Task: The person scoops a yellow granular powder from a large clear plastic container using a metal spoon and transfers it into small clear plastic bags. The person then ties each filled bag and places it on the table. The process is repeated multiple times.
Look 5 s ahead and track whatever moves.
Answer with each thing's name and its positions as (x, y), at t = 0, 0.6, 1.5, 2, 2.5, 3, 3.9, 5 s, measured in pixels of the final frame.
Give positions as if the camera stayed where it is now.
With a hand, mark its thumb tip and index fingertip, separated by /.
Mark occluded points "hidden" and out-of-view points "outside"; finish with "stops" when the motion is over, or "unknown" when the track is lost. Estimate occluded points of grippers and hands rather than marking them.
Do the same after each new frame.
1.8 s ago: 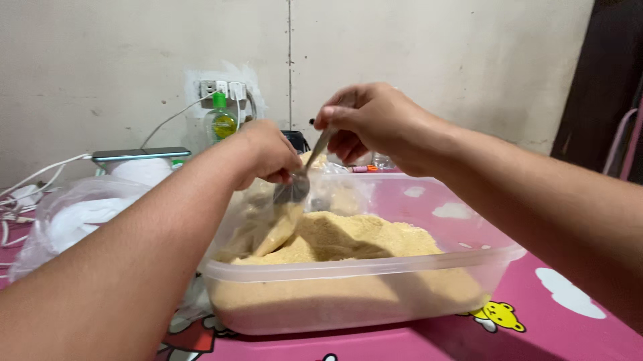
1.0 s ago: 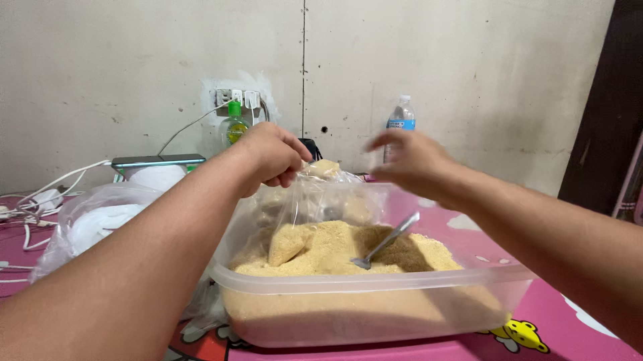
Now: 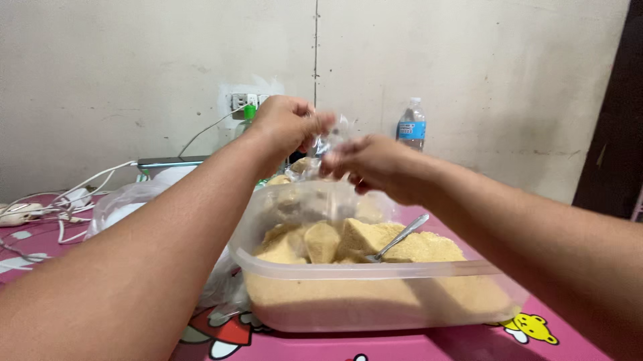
small clear plastic bag: (323, 206) (314, 205) (320, 193) (315, 213) (304, 209) (315, 189) (328, 170) (315, 172)
left hand: (336, 114)/(322, 130) (334, 158)/(351, 192) (347, 162)/(348, 189) (333, 186)/(340, 196) (336, 157)/(317, 193) (330, 174)/(323, 184) (310, 155)/(310, 154) (299, 142)/(304, 147)
right hand: (323, 160)/(326, 173) (318, 127)/(323, 149) (355, 95)/(338, 107) (285, 170)/(283, 149) (319, 182)/(316, 184) (342, 157)/(350, 179) (320, 140)/(315, 138) (317, 151)/(316, 162)

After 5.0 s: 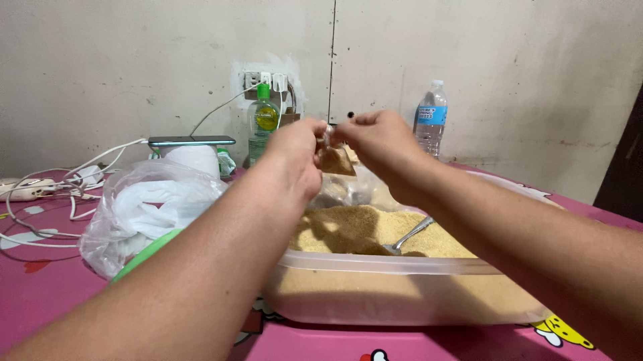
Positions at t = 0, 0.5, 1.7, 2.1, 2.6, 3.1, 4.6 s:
small clear plastic bag: (336, 157) (348, 164) (338, 143) (335, 147) (329, 148) (307, 149) (307, 149)
left hand: (319, 126)/(325, 131) (329, 131)/(334, 140) (330, 121)/(336, 136) (326, 130)/(328, 137) (326, 146)/(328, 153) (287, 118)/(293, 134) (322, 149)/(329, 86)
right hand: (339, 136)/(338, 148) (336, 136)/(344, 147) (335, 119)/(335, 149) (334, 131)/(338, 144) (337, 140)/(339, 161) (361, 143)/(353, 151) (323, 162)/(325, 157)

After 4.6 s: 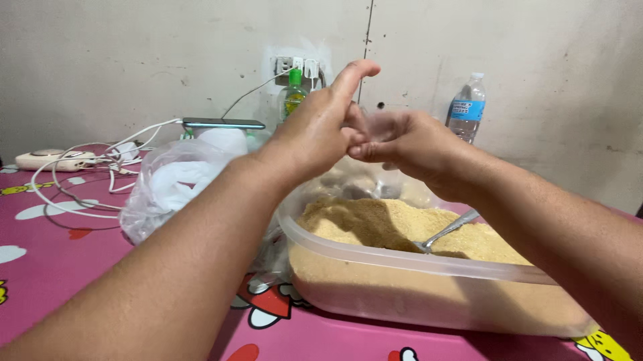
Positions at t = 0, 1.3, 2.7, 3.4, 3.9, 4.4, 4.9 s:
metal spoon: (446, 231) (446, 231) (446, 231) (446, 231) (438, 237) (404, 221) (410, 215)
small clear plastic bag: (370, 128) (365, 93) (374, 147) (357, 163) (357, 187) (345, 188) (340, 187)
left hand: (354, 138)/(367, 72) (313, 132)/(304, 131) (397, 115)/(378, 125) (355, 129)/(357, 133) (351, 157)/(363, 171) (339, 162)/(356, 170) (330, 163)/(352, 163)
right hand: (354, 152)/(355, 147) (402, 82)/(393, 99) (386, 100)/(384, 126) (378, 171)/(367, 137) (475, 235)/(454, 225) (442, 210)/(433, 212) (434, 174)/(415, 195)

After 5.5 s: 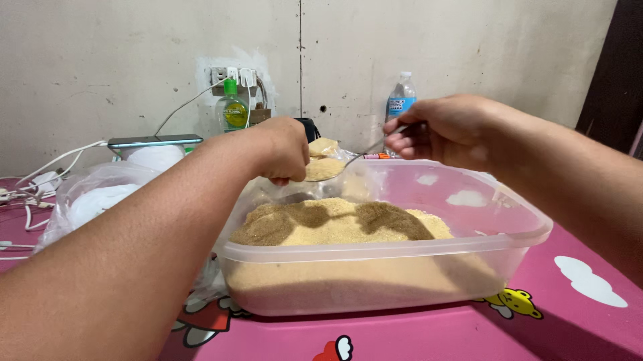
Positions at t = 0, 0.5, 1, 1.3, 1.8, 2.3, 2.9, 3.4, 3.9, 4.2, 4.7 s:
metal spoon: (357, 157) (316, 142) (345, 191) (336, 211) (364, 158) (313, 145) (364, 196) (361, 196) (364, 137) (356, 139) (326, 136)
small clear plastic bag: (286, 196) (288, 187) (272, 193) (271, 195) (272, 205) (284, 200) (271, 204) (278, 204) (274, 204) (277, 206) (278, 208)
left hand: (288, 178)/(300, 175) (277, 173)/(277, 169) (278, 144)/(278, 143) (269, 160)/(253, 158) (283, 164)/(283, 167) (283, 140)/(302, 128) (276, 148)/(282, 141) (277, 151)/(290, 157) (273, 152)/(277, 160) (273, 167)/(267, 161) (282, 155)/(287, 125)
right hand: (405, 112)/(391, 126) (344, 109)/(331, 123) (370, 155)/(361, 172) (366, 177)/(354, 193) (412, 119)/(399, 133) (335, 100)/(329, 114) (389, 149)/(382, 166) (395, 152)/(384, 167) (415, 94)/(401, 107) (404, 93)/(390, 107) (355, 79)/(348, 100)

